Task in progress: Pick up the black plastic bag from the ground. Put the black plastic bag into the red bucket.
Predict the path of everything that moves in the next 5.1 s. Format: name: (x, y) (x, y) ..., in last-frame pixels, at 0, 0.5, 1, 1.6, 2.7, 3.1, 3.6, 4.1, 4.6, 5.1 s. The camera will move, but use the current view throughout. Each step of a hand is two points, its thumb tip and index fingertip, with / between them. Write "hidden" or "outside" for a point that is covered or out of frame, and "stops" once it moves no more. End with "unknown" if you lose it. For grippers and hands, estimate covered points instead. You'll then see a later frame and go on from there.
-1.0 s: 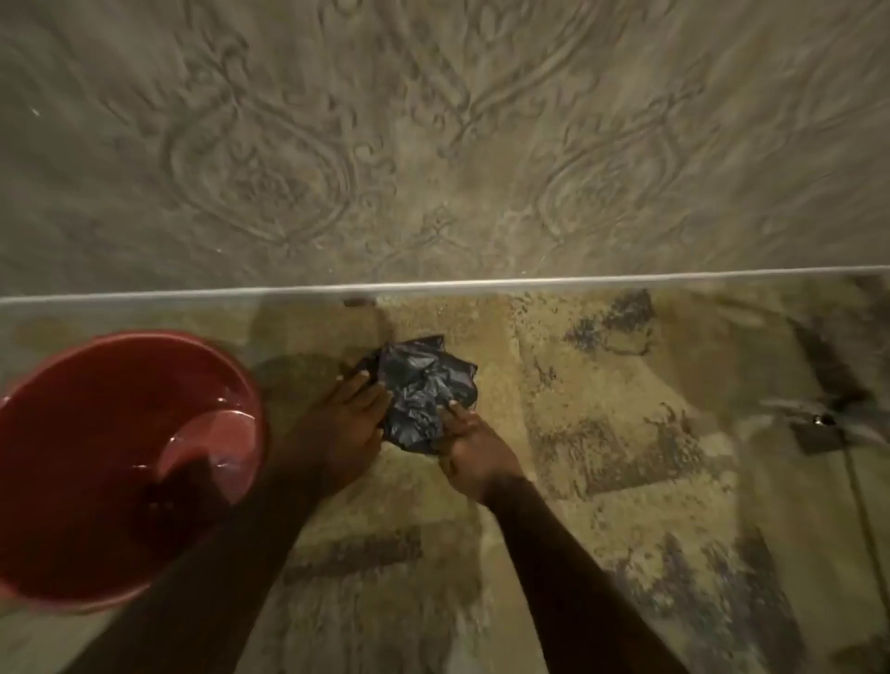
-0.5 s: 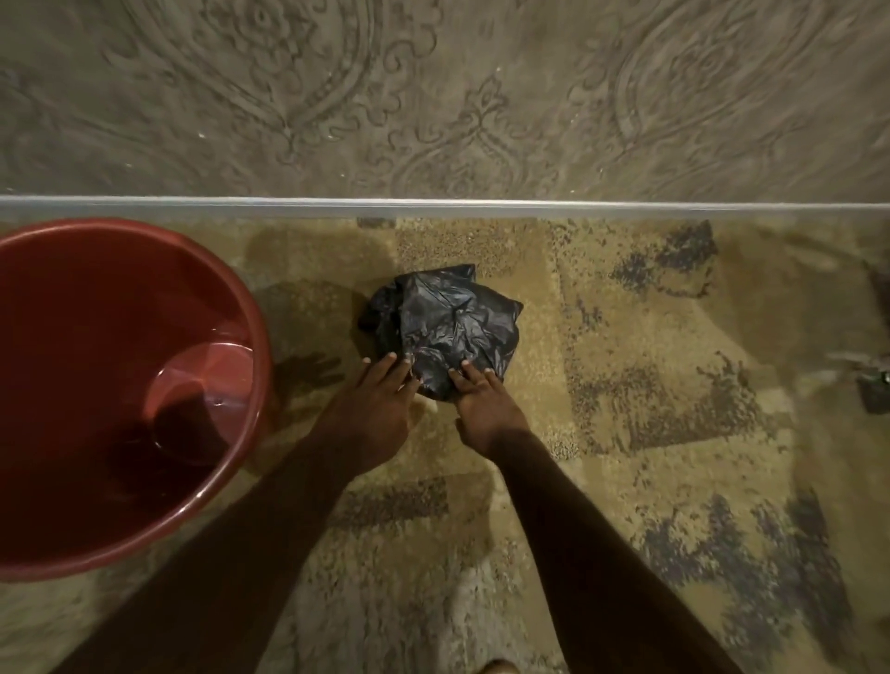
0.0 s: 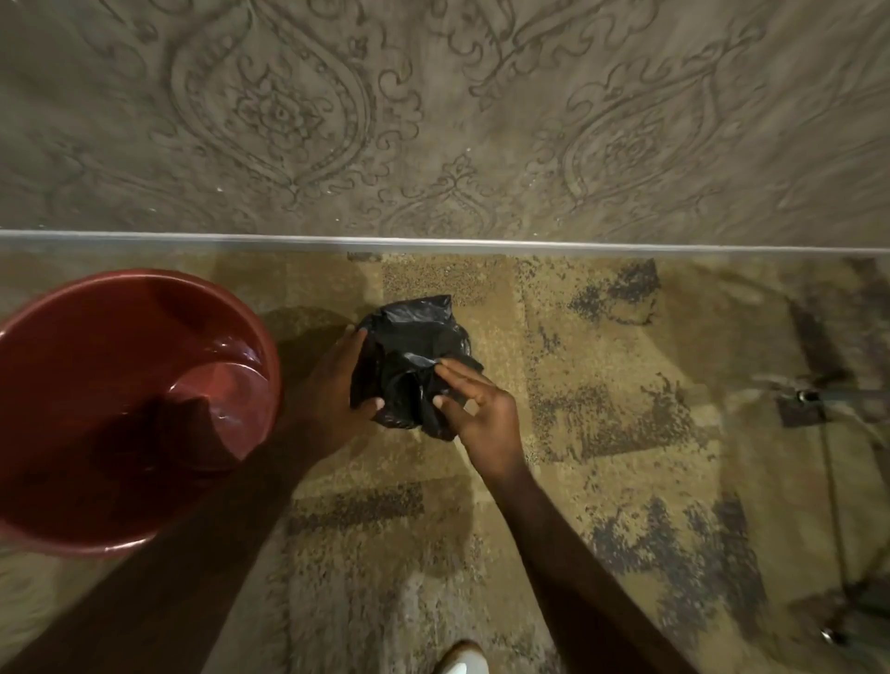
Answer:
black plastic bag: (413, 372) (377, 388) outside outside outside outside outside outside (61, 414) (146, 352)
left hand: (381, 401)/(364, 331) (285, 354)/(272, 371) outside outside outside outside (4, 539)/outside outside outside outside/(3, 328)
right hand: (443, 398)/(442, 364) (517, 307)/(523, 273) (316, 114)/(504, 64) (194, 351)/(167, 358) (211, 506)/(233, 481) (92, 501)/(54, 417) (131, 406)/outside (8, 230)/outside (127, 275)/(101, 265) (231, 261)/(217, 260)

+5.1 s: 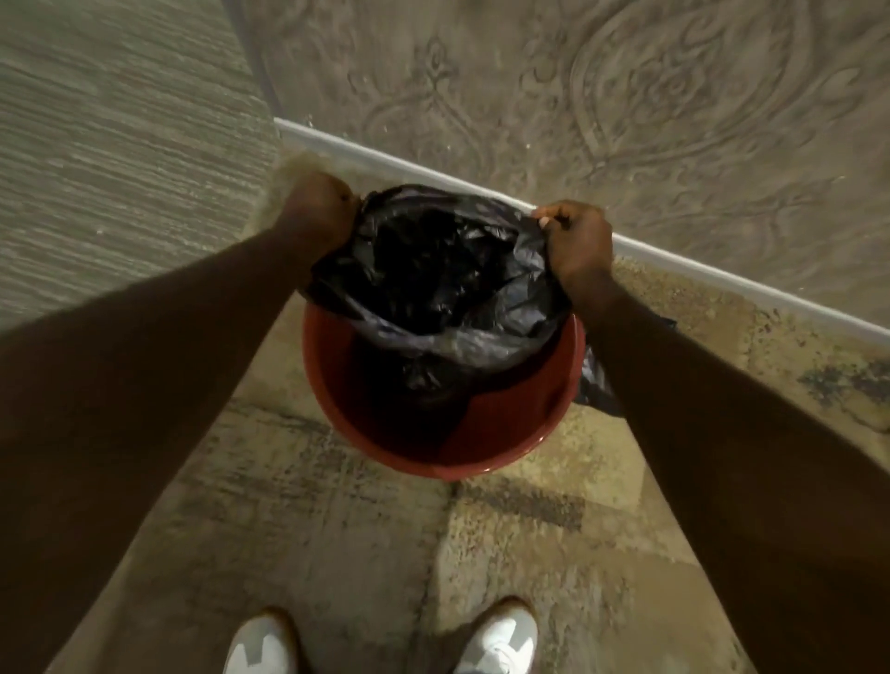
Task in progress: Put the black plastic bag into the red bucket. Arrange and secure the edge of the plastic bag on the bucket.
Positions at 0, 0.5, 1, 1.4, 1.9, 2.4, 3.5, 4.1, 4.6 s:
black plastic bag: (438, 285) (444, 296) (441, 310) (435, 325) (435, 335) (441, 343) (441, 337) (438, 342) (438, 334)
left hand: (351, 197)/(341, 222) (331, 249)/(334, 293) (301, 375)/(299, 376) (294, 386)/(334, 371) (347, 447)/(366, 431) (347, 455)/(371, 439) (396, 473)/(399, 471) (421, 498)/(412, 479) (402, 482)/(398, 462)
right hand: (549, 222)/(532, 217) (576, 282)/(566, 293) (576, 387)/(597, 350) (583, 403)/(598, 370) (495, 410)/(485, 427) (567, 392)/(557, 404) (567, 405)/(581, 389) (557, 427)/(577, 413) (557, 409)/(556, 385)

